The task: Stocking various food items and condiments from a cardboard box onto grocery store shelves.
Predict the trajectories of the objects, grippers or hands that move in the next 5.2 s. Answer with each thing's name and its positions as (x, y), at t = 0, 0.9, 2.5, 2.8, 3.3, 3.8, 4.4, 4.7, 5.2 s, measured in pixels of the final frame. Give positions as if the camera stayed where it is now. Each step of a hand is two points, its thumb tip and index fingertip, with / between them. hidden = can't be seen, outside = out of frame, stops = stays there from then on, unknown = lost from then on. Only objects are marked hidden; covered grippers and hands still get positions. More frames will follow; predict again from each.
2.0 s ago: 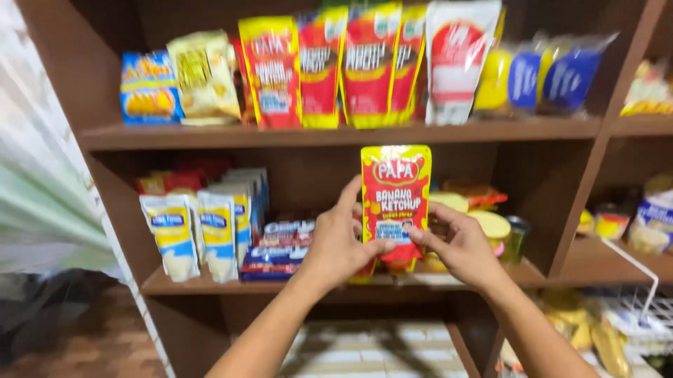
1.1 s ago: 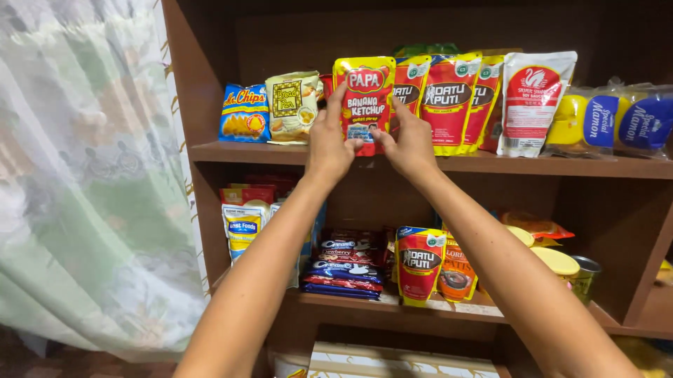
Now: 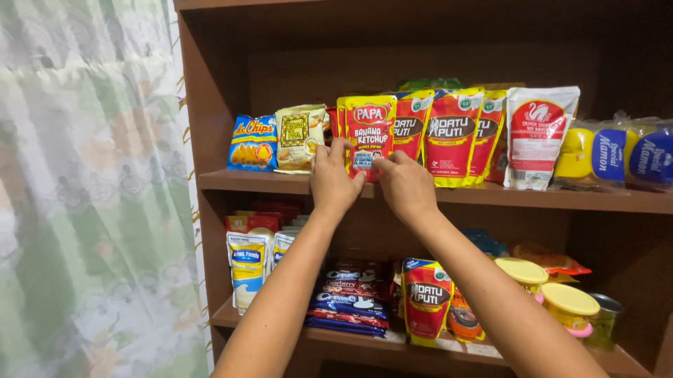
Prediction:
Papa banana ketchup pouch: (370, 136) (374, 131) hidden hidden hidden hidden hidden hidden (403, 146)
green Philips peas can: hidden hidden hidden outside outside outside outside outside (554, 328)
left hand: (362, 175)/(346, 148) (370, 172)/(344, 148) outside outside outside outside outside outside (553, 345)/(548, 319)
right hand: (379, 178)/(375, 166) (389, 177)/(387, 156) outside outside outside outside outside outside (569, 352)/(563, 327)

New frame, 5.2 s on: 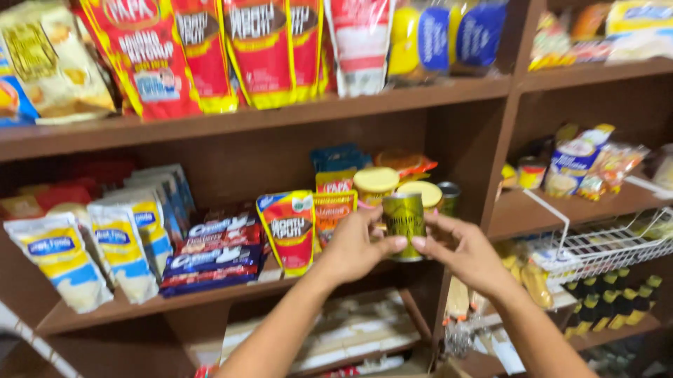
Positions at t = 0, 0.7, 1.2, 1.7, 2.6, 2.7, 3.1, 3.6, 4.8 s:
green Philips peas can: (404, 226) (465, 34) (448, 47) (443, 45) hidden hidden hidden hidden hidden
green Philips peas can: outside outside outside outside outside outside outside outside (367, 368)
left hand: (402, 245)/(398, 220) (449, 60)/(441, 12) (425, 92)/(435, 62) (430, 95)/(435, 58) (366, 342)/(361, 321) outside/(345, 364) outside outside outside
right hand: (417, 244)/(412, 220) (454, 70)/(489, 18) (446, 78)/(474, 33) (445, 75)/(464, 36) (373, 323)/(357, 296) (360, 374)/(345, 346) outside outside outside

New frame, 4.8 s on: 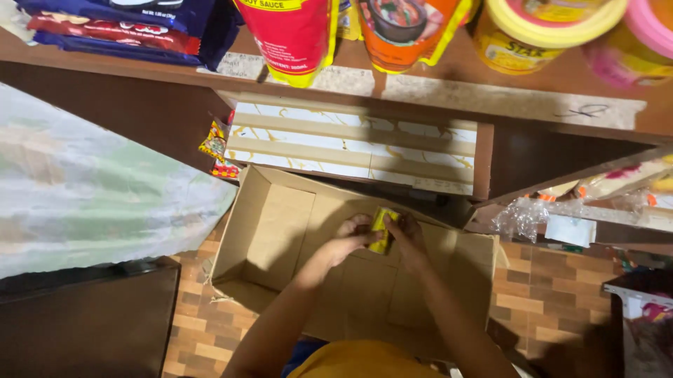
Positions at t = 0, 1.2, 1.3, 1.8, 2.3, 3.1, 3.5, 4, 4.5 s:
green Philips peas can: (383, 231) (364, 233) (371, 241) (391, 207) (410, 206) outside hidden hidden hidden
left hand: (376, 230)/(377, 221) (349, 223)/(361, 202) (347, 219)/(363, 205) (376, 229)/(384, 205) (402, 227)/(405, 204) (543, 234)/(562, 136) unknown
right hand: (389, 216)/(392, 221) (382, 251)/(387, 201) (392, 257)/(390, 199) (411, 209)/(398, 198) (427, 208)/(424, 186) (575, 183)/(607, 91) unknown

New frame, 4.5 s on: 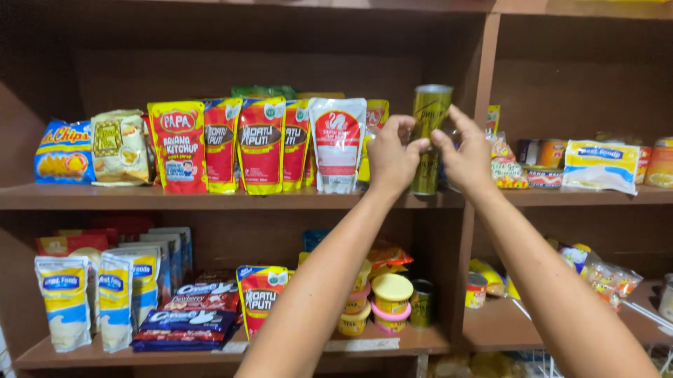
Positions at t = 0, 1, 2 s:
left hand: (426, 140)/(412, 122) (408, 156)/(407, 138) (416, 163)/(414, 134)
right hand: (436, 132)/(448, 102) (424, 143)/(438, 121) (425, 168)/(433, 134)

